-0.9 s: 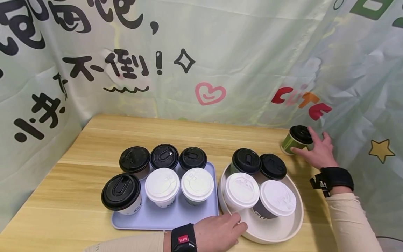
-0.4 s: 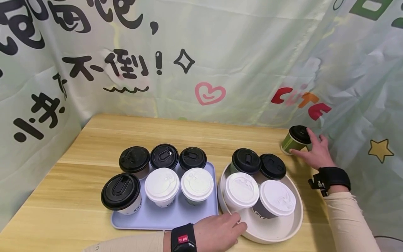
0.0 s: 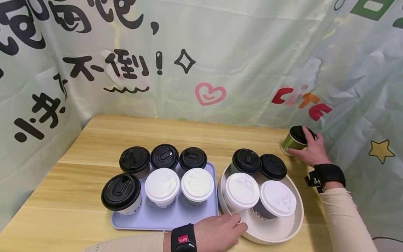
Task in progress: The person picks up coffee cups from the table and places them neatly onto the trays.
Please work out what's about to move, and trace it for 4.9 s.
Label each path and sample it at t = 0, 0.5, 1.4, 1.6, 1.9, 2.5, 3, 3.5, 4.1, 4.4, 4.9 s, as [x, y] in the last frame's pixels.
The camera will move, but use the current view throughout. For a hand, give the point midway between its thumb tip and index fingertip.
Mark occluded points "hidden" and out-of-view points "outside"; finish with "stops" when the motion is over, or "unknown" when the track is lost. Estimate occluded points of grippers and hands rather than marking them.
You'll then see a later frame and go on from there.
green coffee cup with black lid: [297, 141] [296, 140] [296, 146] [296, 150] [297, 155] [309, 159] [320, 174] [316, 187] [311, 190] [308, 190] [304, 190]
right hand: [302, 138] [301, 139] [304, 143] [303, 148] [304, 153] [316, 158] [331, 170] [326, 186] [317, 191] [313, 191] [306, 192]

